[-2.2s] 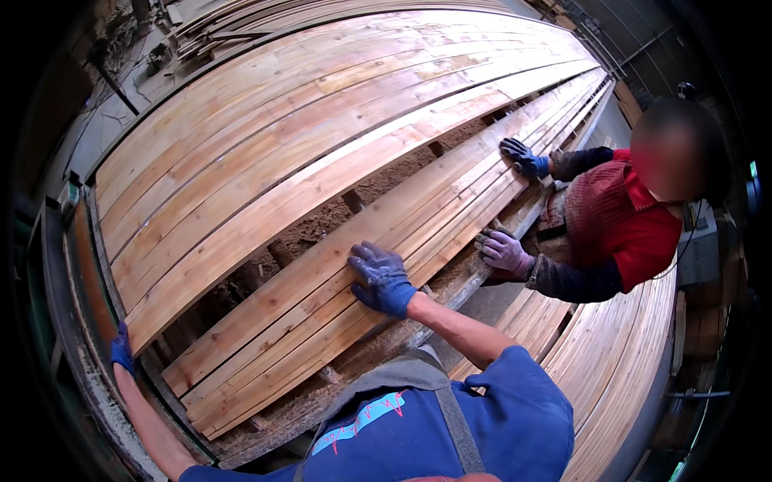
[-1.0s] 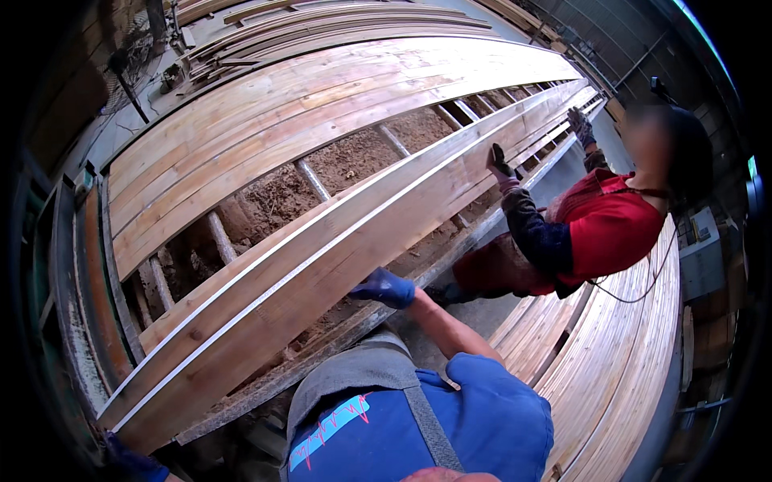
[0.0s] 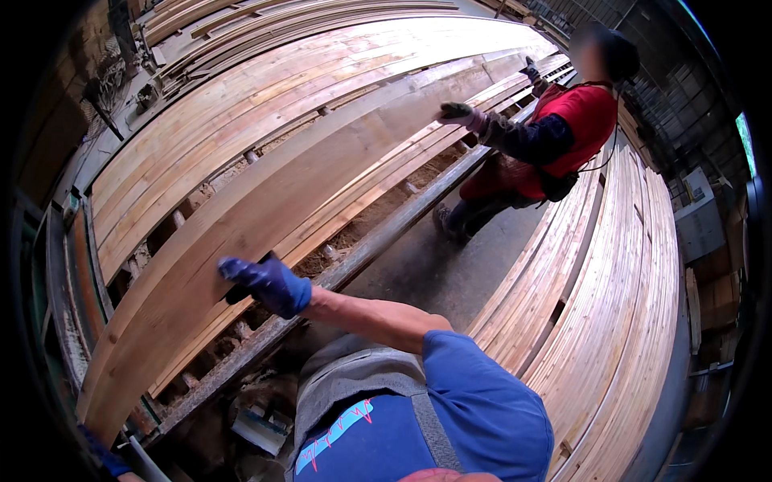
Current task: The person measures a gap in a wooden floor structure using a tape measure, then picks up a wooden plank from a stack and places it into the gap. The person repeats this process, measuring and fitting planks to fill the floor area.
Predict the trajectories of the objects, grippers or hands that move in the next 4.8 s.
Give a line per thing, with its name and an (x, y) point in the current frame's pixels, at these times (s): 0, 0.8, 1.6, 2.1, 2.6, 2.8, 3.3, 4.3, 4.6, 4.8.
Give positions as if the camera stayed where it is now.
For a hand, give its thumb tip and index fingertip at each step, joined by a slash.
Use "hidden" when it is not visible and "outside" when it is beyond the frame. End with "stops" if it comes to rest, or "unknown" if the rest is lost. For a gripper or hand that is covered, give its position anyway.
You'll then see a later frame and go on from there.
pair of long wide pale planks: (296, 187) (296, 197) (302, 103) (377, 142) (470, 237) (478, 252) (527, 262) (596, 379) (590, 405) (600, 427)
left hand: (92, 429)/(83, 418) (158, 383)/(147, 366) (234, 383)/(221, 359) (177, 410)/(158, 387) (165, 406)/(146, 386) (148, 409)/(129, 390) (201, 405)/(178, 376) outside/(539, 471) outside outside
right hand: (228, 281)/(218, 263) (194, 353)/(186, 336) (158, 375)/(144, 330) (339, 367)/(303, 330) (466, 339)/(462, 329) (503, 317)/(502, 309) (579, 293)/(570, 273) (567, 454)/(564, 441) (568, 465)/(568, 455) outside

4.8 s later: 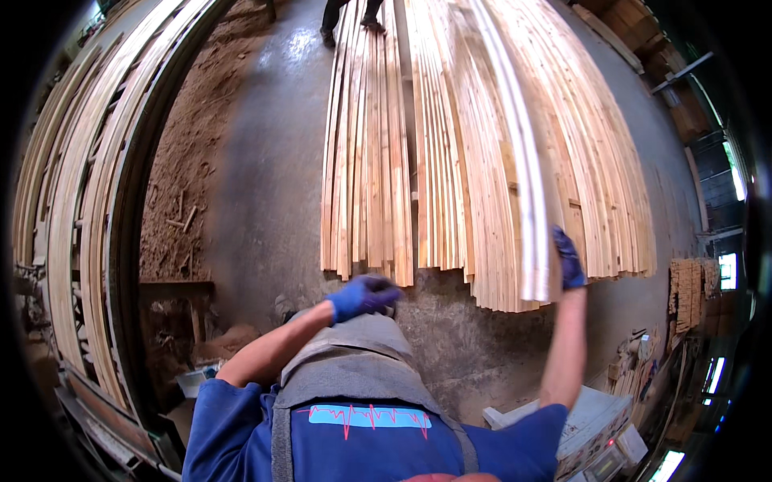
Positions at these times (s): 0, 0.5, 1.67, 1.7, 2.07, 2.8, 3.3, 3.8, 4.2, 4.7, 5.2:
pair of long wide pale planks: (521, 139) (521, 169) stops
long yellowish knotted planks: hidden (455, 167) (463, 192) (461, 193) (458, 178) (421, 108) (318, 127) (276, 135) (236, 94) (215, 100) (205, 84)
left hand: (393, 293)/(394, 292) (275, 332)/(277, 336) (359, 322)/(360, 331) (356, 322)/(356, 330) (346, 323)/(349, 331) (424, 232)/(424, 237) (290, 324)/(292, 327) (219, 386)/(225, 381) (166, 349)/(172, 348) (156, 301)/(158, 308) (127, 304)/(129, 309)
right hand: (551, 235)/(542, 227) (566, 305)/(564, 308) (470, 276)/(462, 290) (468, 275)/(461, 290) (462, 276)/(456, 286) (453, 283)/(435, 289) (363, 268)/(355, 276) (273, 181)/(266, 190) (219, 181)/(222, 184) (202, 185)/(206, 190) (223, 73)/(213, 82)

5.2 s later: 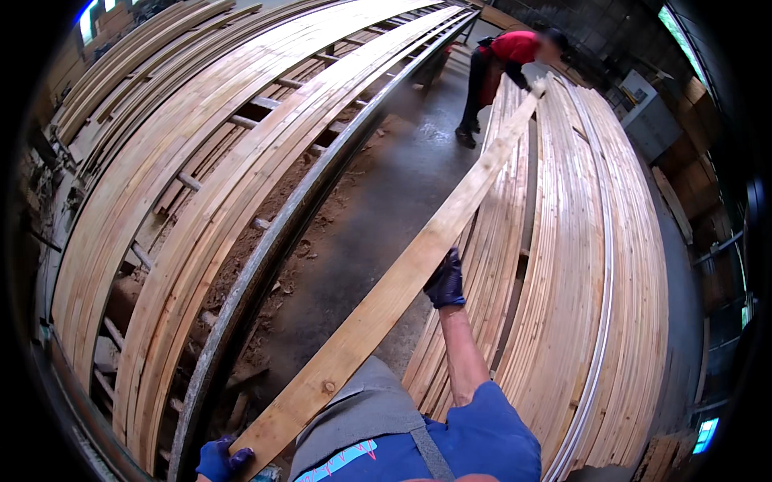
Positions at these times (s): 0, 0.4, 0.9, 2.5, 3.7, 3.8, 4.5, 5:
long yellowish knotted planks: (428, 247) (417, 220) (310, 170) (229, 301) (235, 214) (229, 213) (223, 230) (220, 222)
long pinkish plank: hidden hidden hidden (135, 317) (216, 208) (201, 210) (174, 211) (168, 199)
left hand: (250, 453)/(238, 444) (257, 443)/(227, 416) (198, 423)/(156, 380) (147, 399)/(131, 383) (116, 425)/(113, 424) (117, 405)/(112, 403) (122, 331)/(119, 337) (140, 332)/(138, 330)
right hand: (456, 251)/(431, 241) (440, 205)/(416, 194) (339, 153)/(319, 149) (235, 235)/(227, 244) (215, 249)/(214, 249) (219, 251)/(218, 250) (208, 258)/(209, 255) (203, 247)/(203, 248)

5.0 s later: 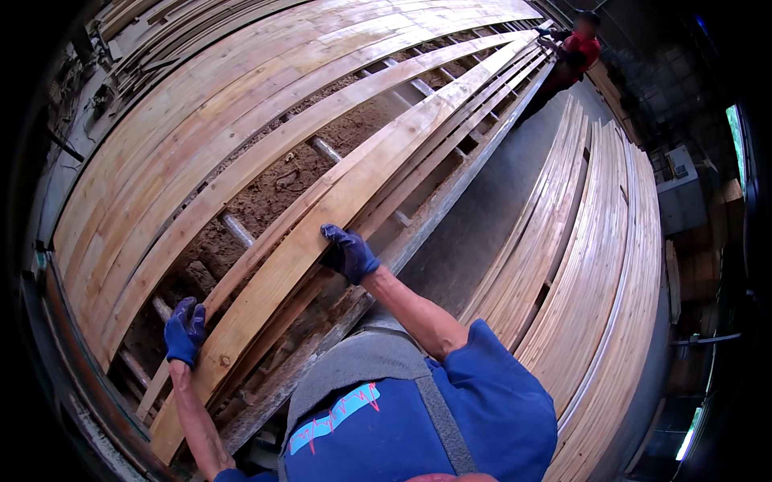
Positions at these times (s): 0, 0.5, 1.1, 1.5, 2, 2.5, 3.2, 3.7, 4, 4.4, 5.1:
long yellowish knotted planks: (344, 199) (348, 208) (368, 198) (353, 196) (301, 177) (304, 194) (296, 268) (240, 242) stops
long pinkish plank: (277, 145) (277, 145) (311, 110) (208, 196) stops
bunch of narrow wooden strips: (392, 199) (392, 199) (392, 199) (392, 199) (392, 199) (392, 199) (309, 306) (272, 312) (267, 304) (254, 303) (223, 320)
left hand: (199, 308)/(192, 301) (200, 293)/(196, 293) (185, 250)/(180, 262) (187, 282)/(181, 273) (200, 365)/(192, 354) (209, 316)/(182, 280) (231, 333)/(211, 314) (275, 366)/(250, 352) (270, 351)/(232, 329) (253, 335)/(215, 313) (121, 404)/(105, 398)
right hand: (326, 228)/(317, 225) (323, 236)/(315, 235) (324, 233)/(316, 234) (318, 229)/(311, 232) (273, 202)/(272, 215) (307, 231)/(303, 229) (366, 286)/(355, 259) (361, 267)/(344, 240) (360, 253)/(339, 229) (338, 242)/(317, 222) (298, 278)/(272, 253)

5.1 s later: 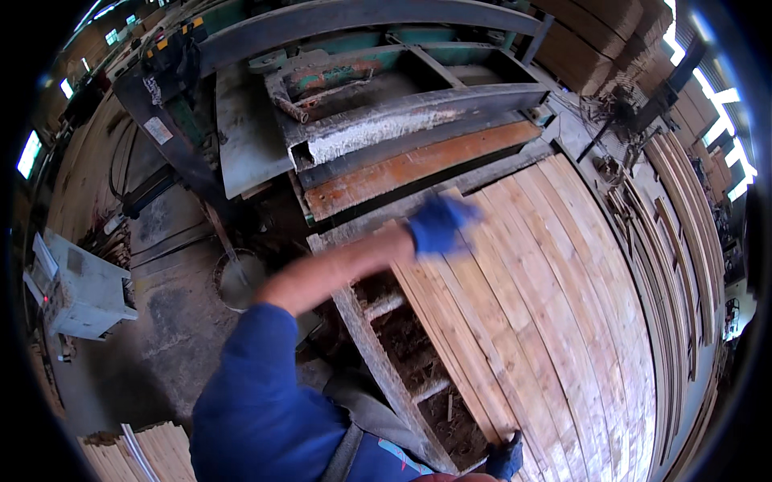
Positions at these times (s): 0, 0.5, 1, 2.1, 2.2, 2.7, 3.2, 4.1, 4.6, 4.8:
bunch of narrow wooden strips: (470, 368) (459, 367) (448, 385) (499, 436) stops
tape measure with yellow blade: hidden hidden hidden (479, 453) (480, 460) (473, 457) (473, 452) outside (570, 443) (585, 414)
left hand: (465, 244)/(472, 215) (301, 91)/(299, 88) (285, 94)/(281, 89) (461, 461)/(494, 439) (463, 464)/(493, 445) (481, 441)/(473, 441) (479, 438)/(471, 438) (532, 387)/(513, 409) (478, 427)/(473, 443) (476, 430)/(470, 444)
right hand: (490, 446)/(516, 431) (491, 447)/(513, 434) (486, 463)/(517, 442) (470, 459)/(484, 441) (469, 463)/(484, 448) (463, 456)/(486, 449) (462, 453)/(484, 447) outside (568, 440)/(565, 440) (582, 411)/(580, 415)

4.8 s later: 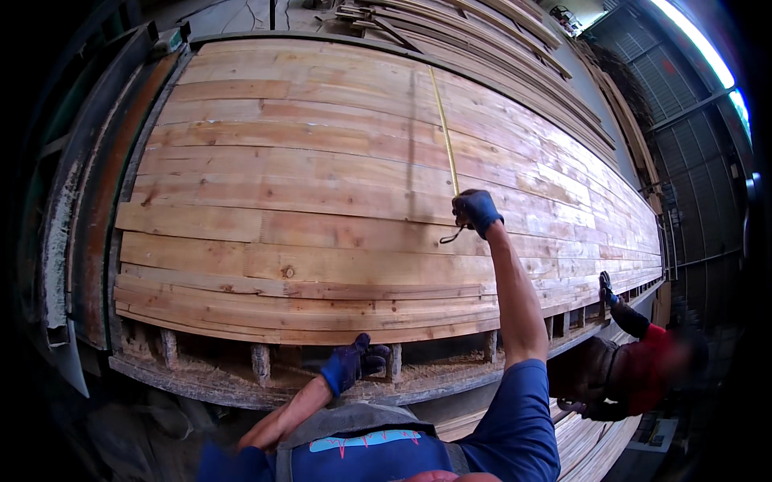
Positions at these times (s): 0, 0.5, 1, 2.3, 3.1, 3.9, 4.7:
tape measure with yellow blade: (462, 207) (455, 196) (450, 356) stops
left hand: (364, 333)/(381, 345) (363, 336)/(379, 345) (352, 331)/(362, 334) (338, 329)/(352, 333) (340, 331)/(348, 331) (341, 330)/(349, 331) (343, 328)/(356, 335)
right hand: (454, 208)/(458, 213) (448, 202)/(451, 201) (448, 349)/(452, 339) (439, 351)/(437, 341) stops

